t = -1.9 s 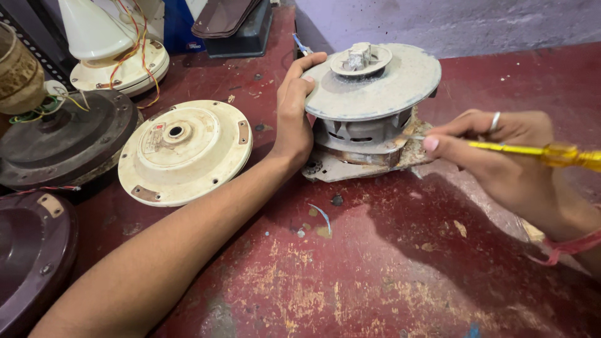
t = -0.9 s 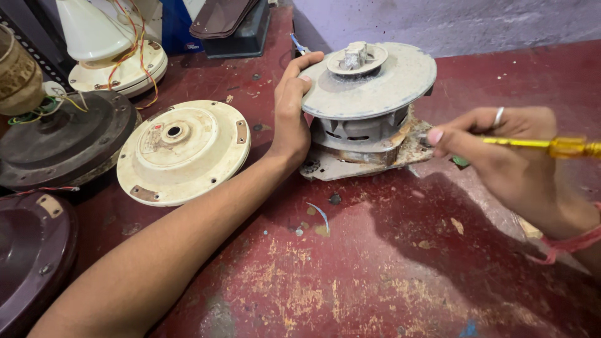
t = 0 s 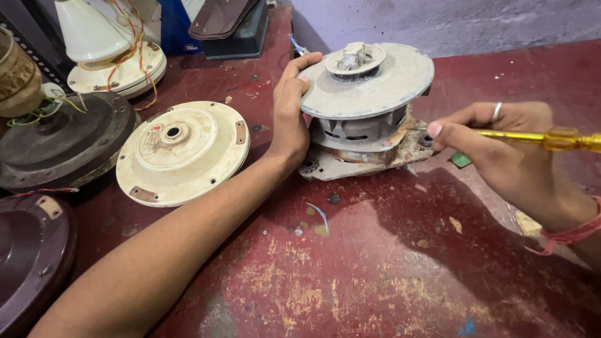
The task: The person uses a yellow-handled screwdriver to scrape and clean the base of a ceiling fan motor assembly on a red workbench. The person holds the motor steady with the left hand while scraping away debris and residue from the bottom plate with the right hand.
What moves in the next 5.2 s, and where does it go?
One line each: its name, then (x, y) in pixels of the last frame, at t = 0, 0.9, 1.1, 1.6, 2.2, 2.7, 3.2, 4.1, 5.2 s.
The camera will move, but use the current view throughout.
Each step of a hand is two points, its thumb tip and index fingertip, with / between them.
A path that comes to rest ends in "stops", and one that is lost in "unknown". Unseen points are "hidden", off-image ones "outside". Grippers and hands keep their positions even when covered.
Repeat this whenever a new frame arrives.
yellow-handled screwdriver: (543, 138) (541, 134) (532, 142) (542, 132) (539, 133) (543, 131) (563, 130) (514, 190) (531, 138)
left hand: (301, 81)/(320, 62) (300, 80)/(319, 61) (299, 79)/(318, 59) (301, 80)/(320, 60) (301, 80)/(320, 61) (304, 63)/(313, 54) (284, 69)/(298, 75) (287, 75)/(297, 75) (285, 77)/(297, 79)
right hand: (437, 128)/(434, 135) (437, 122)/(432, 130) (431, 138)/(428, 143) (441, 124)/(437, 131) (435, 125)/(433, 132) (439, 125)/(437, 126) (453, 126)/(449, 133) (435, 134)/(439, 132) (441, 126)/(440, 132)

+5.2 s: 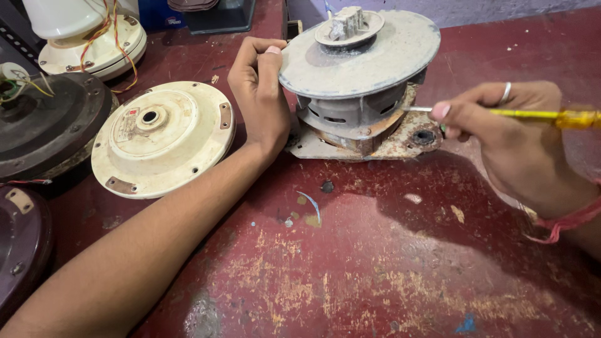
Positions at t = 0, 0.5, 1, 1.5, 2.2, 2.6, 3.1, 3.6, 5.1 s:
yellow-handled screwdriver: (554, 116) (555, 115) (538, 149) (545, 135) (544, 137) (541, 145) (523, 163) (545, 132) (558, 121)
right hand: (449, 105)/(447, 112) (444, 104)/(445, 107) (431, 130)/(432, 130) (431, 120)/(431, 116) (432, 111)/(433, 112) (429, 114)/(429, 117) (424, 136)/(427, 134) (435, 103)/(436, 104) (446, 113)/(445, 120)

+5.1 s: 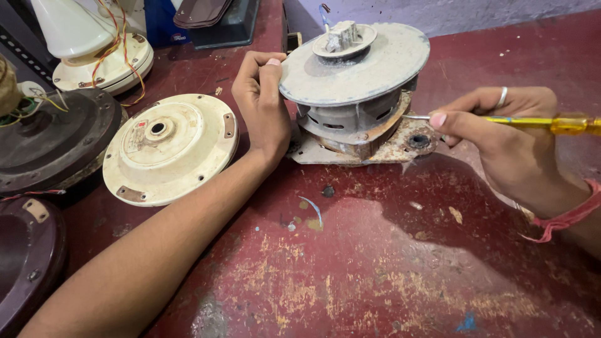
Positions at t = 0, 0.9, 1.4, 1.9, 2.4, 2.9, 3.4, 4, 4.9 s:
yellow-handled screwdriver: (549, 123) (546, 132) (554, 122) (544, 137) (543, 135) (543, 140) (539, 140) (543, 142) (542, 135)
left hand: (271, 65)/(286, 67) (272, 62)/(286, 67) (273, 63)/(286, 67) (272, 63)/(286, 67) (271, 63)/(284, 67) (273, 66)/(293, 51) stops
right hand: (441, 118)/(440, 124) (439, 120)/(439, 123) (441, 116)/(442, 122) (437, 125)/(436, 130) (434, 125)/(434, 129) (434, 123)/(433, 129) (430, 130)/(429, 131) (429, 130)/(427, 126) (422, 138)/(413, 124)

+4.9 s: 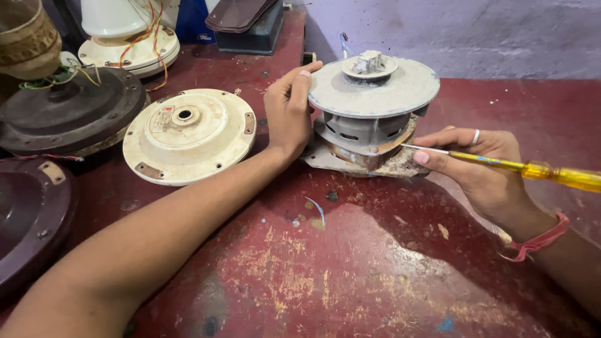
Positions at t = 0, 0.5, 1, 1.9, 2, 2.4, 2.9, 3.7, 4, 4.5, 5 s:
right hand: (424, 159)/(418, 145) (431, 149)/(427, 139) (428, 149)/(424, 143) (424, 155)/(421, 145) (419, 155)/(415, 148) (425, 155)/(422, 150) (423, 153)/(421, 146) (422, 157)/(419, 149) (423, 156)/(420, 150) (420, 157)/(417, 151) (430, 152)/(430, 147)

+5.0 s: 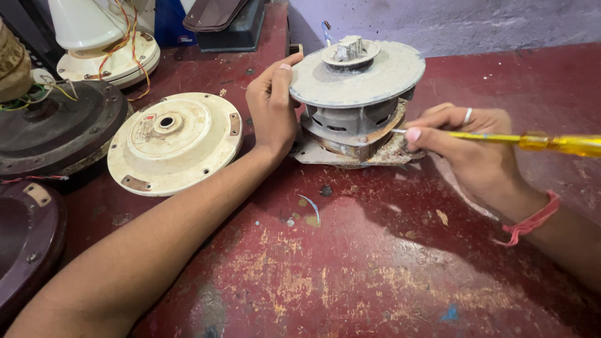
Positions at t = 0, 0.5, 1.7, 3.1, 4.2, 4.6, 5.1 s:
yellow-handled screwdriver: (519, 140) (522, 134) (512, 157) (507, 171) (492, 176) (501, 163) (502, 164)
right hand: (418, 136)/(417, 131) (420, 133)/(418, 126) (420, 128)/(421, 118) (412, 140)/(415, 135) (404, 154)/(403, 145) (403, 149)/(403, 140) (405, 147)/(404, 139)

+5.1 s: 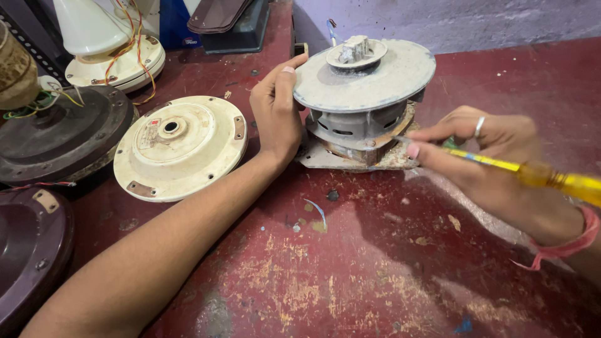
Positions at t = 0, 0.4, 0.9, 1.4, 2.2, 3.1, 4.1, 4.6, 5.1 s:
yellow-handled screwdriver: (519, 169) (517, 172) (525, 161) (528, 155) (538, 150) (541, 138) (533, 154) (540, 159) (533, 161)
right hand: (414, 150)/(413, 141) (412, 154)/(410, 142) (423, 144)/(422, 139) (426, 133)/(427, 131) (433, 127)/(432, 128) (437, 123)/(436, 120) (433, 126)/(433, 119) (439, 122)/(439, 122) (439, 124)/(441, 118)

